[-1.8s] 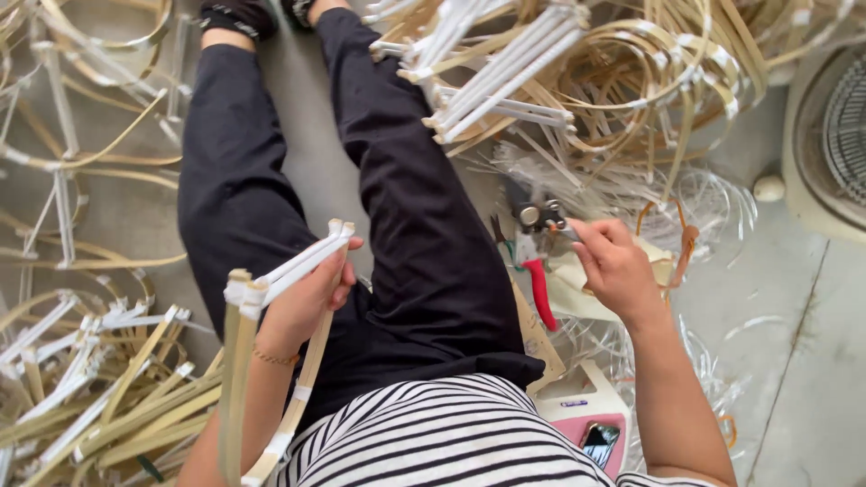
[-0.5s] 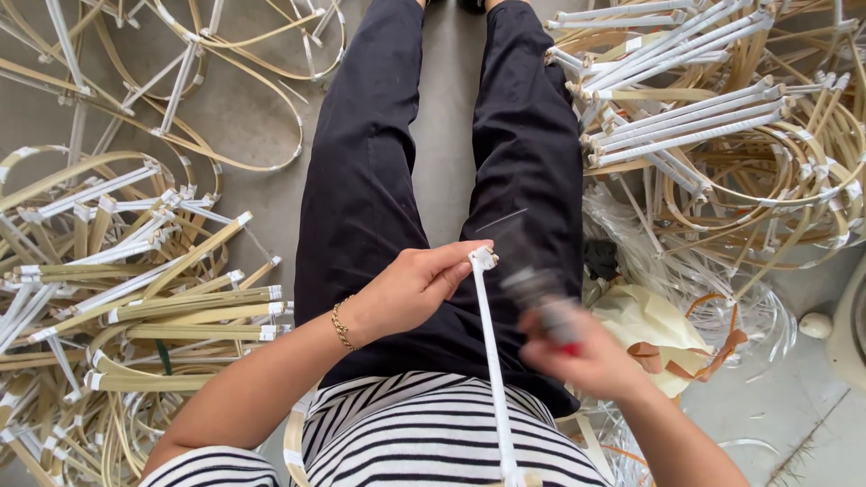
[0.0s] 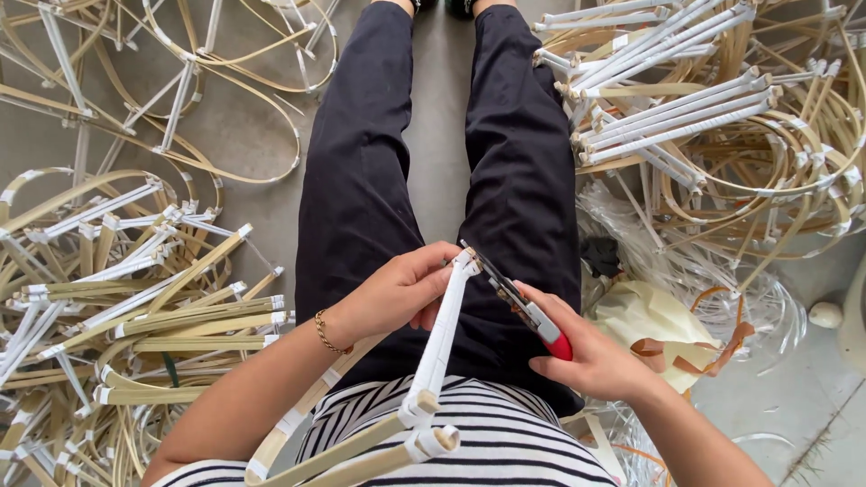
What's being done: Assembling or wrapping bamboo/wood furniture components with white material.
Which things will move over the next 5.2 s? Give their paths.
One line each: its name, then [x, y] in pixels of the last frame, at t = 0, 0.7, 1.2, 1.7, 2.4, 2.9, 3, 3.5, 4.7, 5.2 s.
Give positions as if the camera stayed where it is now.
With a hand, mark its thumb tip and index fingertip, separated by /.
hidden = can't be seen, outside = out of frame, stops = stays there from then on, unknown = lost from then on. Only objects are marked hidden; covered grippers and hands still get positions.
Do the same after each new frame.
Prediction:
red-handled pruning shears: [525, 308] [516, 303] [509, 346] stops
U-shaped bamboo frame with white crossbars: [386, 392] [432, 398] [153, 131] hidden hidden hidden hidden hidden hidden hidden
U-shaped bamboo frame with white crossbars: [681, 129] [681, 129] [681, 129] [695, 133] [848, 242] [485, 238] [469, 244] [480, 231] [519, 187] [343, 166]
left hand: [456, 270]/[476, 267] [453, 266]/[469, 264] [280, 149]/[298, 140] [385, 173]/[389, 163] [466, 219]/[469, 183] [415, 185]/[420, 164] [396, 177]/[402, 163] [400, 205]/[399, 174] [390, 205]/[389, 182] [361, 185]/[345, 149]
right hand: [537, 366]/[517, 285] [516, 337]/[505, 281] [543, 374]/[536, 318] [593, 165]/[605, 160] [851, 391]/[814, 341] [536, 292]/[570, 233] [517, 306]/[553, 243] [542, 269]/[561, 220] [661, 241]/[693, 203] [617, 212]/[635, 179]

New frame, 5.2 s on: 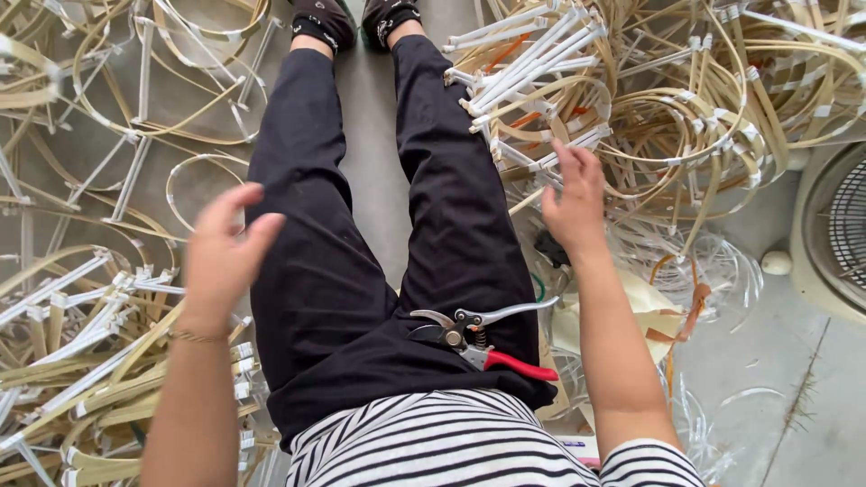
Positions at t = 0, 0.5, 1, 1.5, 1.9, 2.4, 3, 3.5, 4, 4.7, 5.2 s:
U-shaped bamboo frame with white crossbars: [237, 206] [77, 221] [77, 221] [77, 221] hidden hidden hidden hidden hidden hidden hidden
U-shaped bamboo frame with white crossbars: [555, 142] [672, 215] [419, 186] [441, 153] [390, 129] [607, 211] [608, 193] [591, 168] [572, 167] [561, 189] [603, 198]
small black cloth: [549, 248] [549, 248] [549, 248] [549, 248] [549, 248] [561, 220] [535, 218] [548, 196] [570, 194] [565, 202] [633, 159]
left hand: [274, 217]/[249, 184] [436, 248]/[413, 180] [346, 212]/[358, 180] [404, 232]/[408, 201] [442, 210]/[449, 184] [525, 213]/[533, 200] [528, 214]/[539, 202] [524, 215]/[537, 206] [521, 219]/[533, 207] [509, 231]/[523, 220] [523, 226]/[536, 206]
right hand: [543, 186]/[550, 151] [782, 229]/[786, 212] [568, 288]/[617, 194] [441, 295]/[452, 263] [581, 208]/[583, 203] [581, 223]/[579, 213] [531, 202]/[535, 182] [539, 195]/[560, 164] [576, 150]/[584, 147] [569, 158]/[588, 143] [614, 141]/[627, 130]

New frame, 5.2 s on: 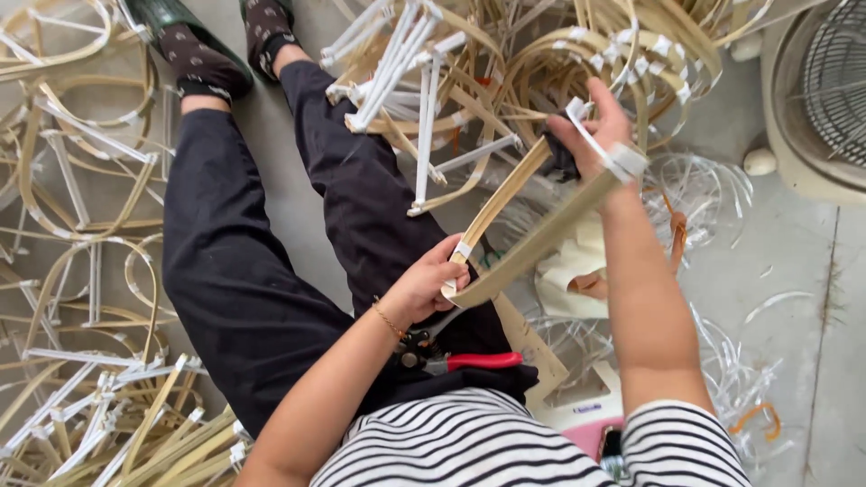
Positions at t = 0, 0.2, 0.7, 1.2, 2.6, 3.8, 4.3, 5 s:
U-shaped bamboo frame with white crossbars: [541, 210] [530, 128] [578, 180] [557, 226] [499, 185] [384, 252] [67, 269] [109, 289]
U-shaped bamboo frame with white crossbars: hidden hidden hidden hidden hidden [306, 290] [306, 290] [473, 324]
small black cloth: [560, 157] [541, 241] [517, 252] [488, 223] [478, 223] [467, 298] stops
left hand: [463, 270]/[475, 239] [450, 214]/[450, 196] [432, 235]/[451, 223] [449, 260]/[468, 239] [443, 261]/[461, 233] [257, 315]/[243, 289] outside [307, 322]/[267, 277]
right hand: [534, 145]/[551, 119] [536, 205]/[534, 172] [511, 200]/[499, 198] [472, 203]/[478, 174] [462, 200]/[505, 141] [422, 299]/[412, 273] [444, 276]/[436, 244] [599, 272]/[567, 251]

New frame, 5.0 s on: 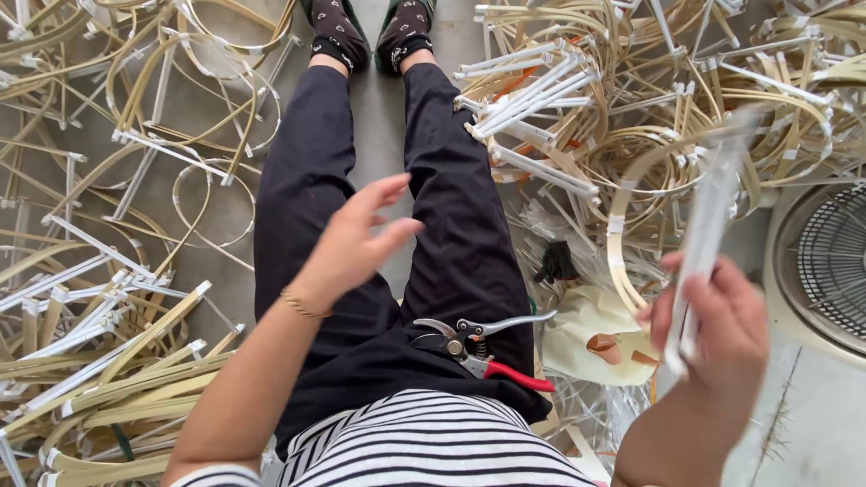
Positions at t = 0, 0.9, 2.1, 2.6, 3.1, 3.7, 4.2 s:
U-shaped bamboo frame with white crossbars: [677, 230] [387, 272] [418, 335] [379, 162] [329, 167] [186, 180] [186, 180]
U-shaped bamboo frame with white crossbars: [548, 169] [548, 169] [548, 169] [548, 169] [566, 172] [490, 217] [452, 253]
left hand: [418, 231]/[405, 178] [340, 223]/[338, 201] [339, 249]/[342, 224] [270, 203]/[279, 181] [327, 200]/[309, 167] [408, 222]/[413, 198] [386, 258]/[390, 230]
right hand: [690, 285]/[660, 264] [498, 270]/[491, 273] [561, 333]/[552, 289] [565, 244]/[582, 201] [574, 198]/[586, 183] [617, 247]/[595, 197] [529, 268]/[518, 267]

